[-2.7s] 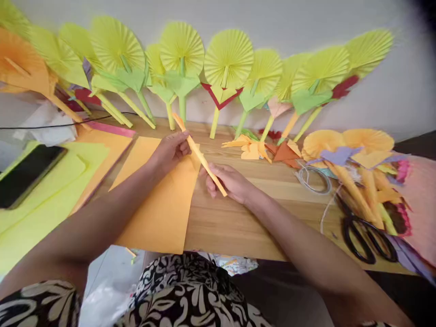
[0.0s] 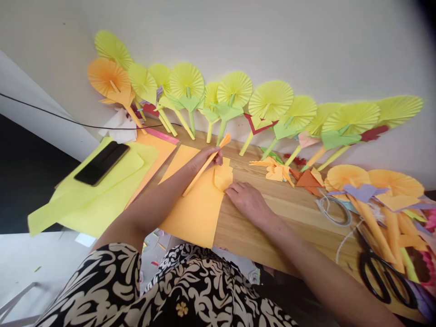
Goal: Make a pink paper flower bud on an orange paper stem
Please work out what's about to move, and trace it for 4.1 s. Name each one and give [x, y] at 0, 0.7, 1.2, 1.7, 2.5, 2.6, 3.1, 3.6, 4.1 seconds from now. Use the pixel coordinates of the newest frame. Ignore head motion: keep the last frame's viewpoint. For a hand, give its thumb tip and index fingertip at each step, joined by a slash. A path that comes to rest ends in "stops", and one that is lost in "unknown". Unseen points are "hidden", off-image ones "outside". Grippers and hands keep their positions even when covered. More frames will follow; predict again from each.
small folded orange paper: [223, 176] [249, 191] stops
right hand: [231, 194]/[228, 195] [259, 224]/[241, 213] unknown

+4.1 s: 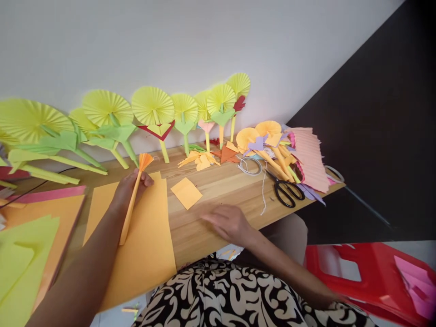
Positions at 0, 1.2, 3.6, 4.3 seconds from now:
orange paper flower with purple leaves: [255, 145] [270, 121] [255, 137] [255, 137]
pale pink folded paper heart: hidden hidden [232, 172] [226, 181]
right hand: [213, 218]/[203, 217] [286, 143]/[289, 135] [243, 166]/[240, 170] [239, 176]/[230, 170]

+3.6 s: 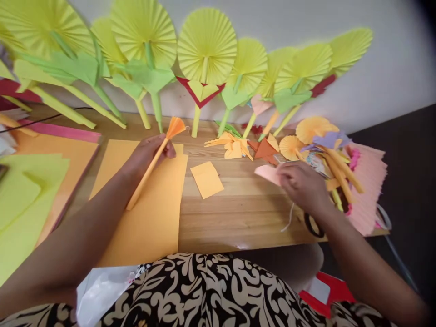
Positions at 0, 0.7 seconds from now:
pale pink folded paper heart: [268, 174] [255, 181]
right hand: [287, 173]/[280, 175] [275, 181]/[266, 170]

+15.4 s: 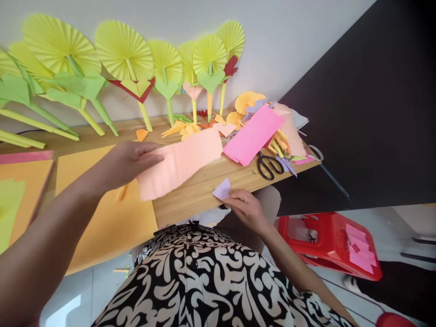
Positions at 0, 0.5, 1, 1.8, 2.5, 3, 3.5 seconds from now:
pale pink creased paper strip: [181, 163] [177, 178] [176, 177] [177, 178] [177, 177] [177, 175] [168, 198]
pale pink creased paper strip: hidden hidden hidden hidden hidden [170, 187] [182, 196]
bright pink paper strip: [253, 134] [253, 134] [290, 112] [329, 88] [269, 129] stops
small lilac folded paper piece: [222, 190] [241, 124] [232, 120] stops
left hand: [161, 156]/[159, 159] [153, 172]/[155, 163] [153, 176]/[155, 167] [154, 175]/[157, 170] [125, 174]/[143, 165] [164, 202]/[157, 182] [152, 208]/[147, 181]
right hand: [232, 201]/[223, 200] [255, 119]/[250, 114] unknown

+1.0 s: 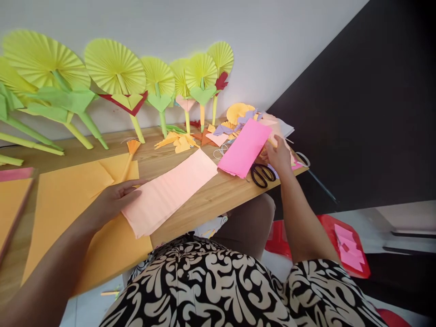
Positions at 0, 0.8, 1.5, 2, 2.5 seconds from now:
pale pink creased paper strip: [170, 193] [171, 194] [171, 195] [172, 192] [163, 218]
pale pink creased paper strip: hidden hidden hidden [164, 202] [177, 212]
bright pink paper strip: [281, 125] [310, 103] [260, 144] stops
left hand: [146, 192]/[147, 181] [147, 191]/[150, 184] [116, 193]/[134, 180] [158, 219]/[150, 197] [145, 226]/[139, 196]

